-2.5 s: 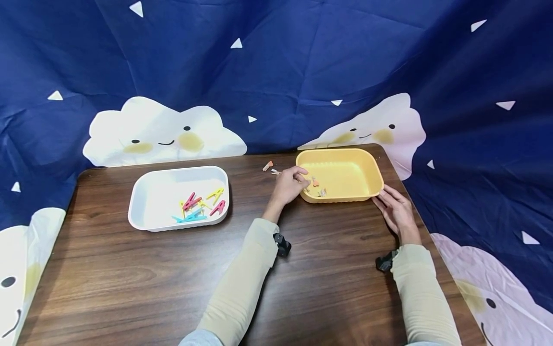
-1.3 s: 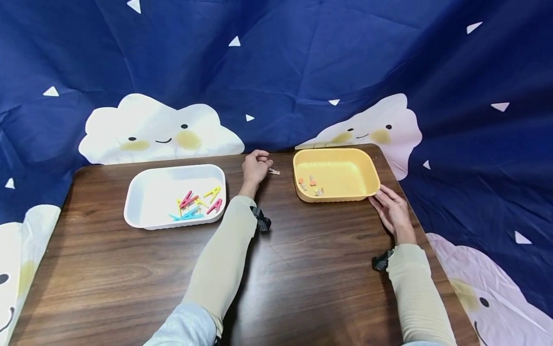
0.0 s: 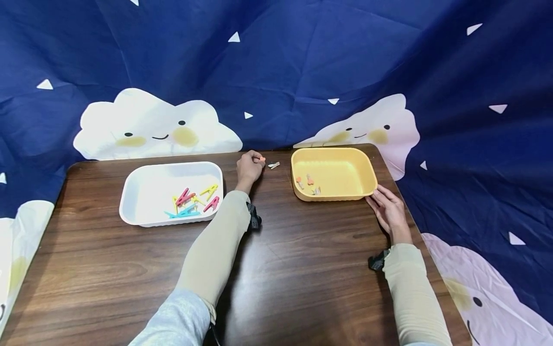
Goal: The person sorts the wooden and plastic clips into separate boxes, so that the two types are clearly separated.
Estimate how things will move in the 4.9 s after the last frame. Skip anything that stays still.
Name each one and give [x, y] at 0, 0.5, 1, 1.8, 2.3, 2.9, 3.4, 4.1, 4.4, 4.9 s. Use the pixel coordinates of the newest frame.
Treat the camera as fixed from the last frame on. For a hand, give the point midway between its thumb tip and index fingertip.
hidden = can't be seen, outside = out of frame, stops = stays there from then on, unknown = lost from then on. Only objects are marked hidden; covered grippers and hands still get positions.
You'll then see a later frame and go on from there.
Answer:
wooden clip with orange decoration: [260, 160] [260, 156] [264, 156] [282, 164] [291, 168] [297, 174] [299, 179] stops
left hand: [269, 160] [267, 157] [272, 158] [291, 164] [300, 168] [305, 172] [299, 170] [284, 164] stops

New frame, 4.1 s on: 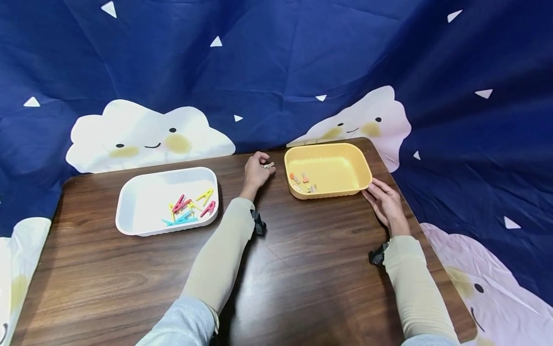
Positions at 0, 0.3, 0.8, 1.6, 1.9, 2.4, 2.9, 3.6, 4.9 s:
small pale wooden clip: [269, 165] [268, 166] [270, 168] [267, 169] [267, 169] [265, 170] [274, 165] [289, 169] [302, 174]
left hand: [278, 164] [276, 166] [279, 168] [276, 169] [275, 170] [274, 170] [282, 166] [298, 170] [313, 172]

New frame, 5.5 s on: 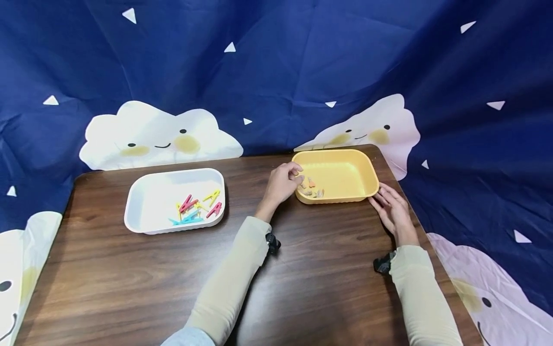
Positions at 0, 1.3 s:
left hand: [309, 174] [254, 169]
right hand: [385, 186] [371, 170]

